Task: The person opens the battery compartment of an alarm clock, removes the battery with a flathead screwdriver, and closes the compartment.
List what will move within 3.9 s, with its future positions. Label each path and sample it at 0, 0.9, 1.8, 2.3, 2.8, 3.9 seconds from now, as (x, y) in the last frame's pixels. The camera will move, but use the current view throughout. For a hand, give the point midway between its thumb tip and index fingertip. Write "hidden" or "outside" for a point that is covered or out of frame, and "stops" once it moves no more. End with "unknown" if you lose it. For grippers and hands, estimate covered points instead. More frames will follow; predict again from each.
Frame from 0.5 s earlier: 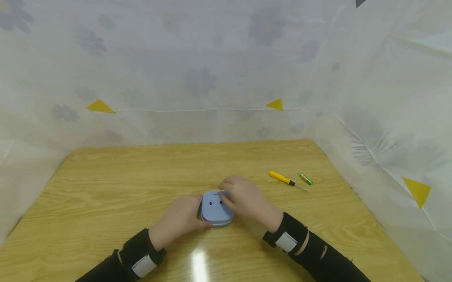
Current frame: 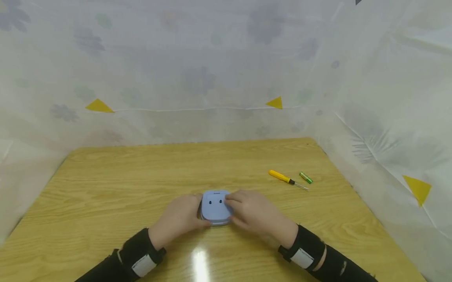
left hand: (210, 216) (209, 215) (207, 211) (207, 214) (209, 211) (207, 203)

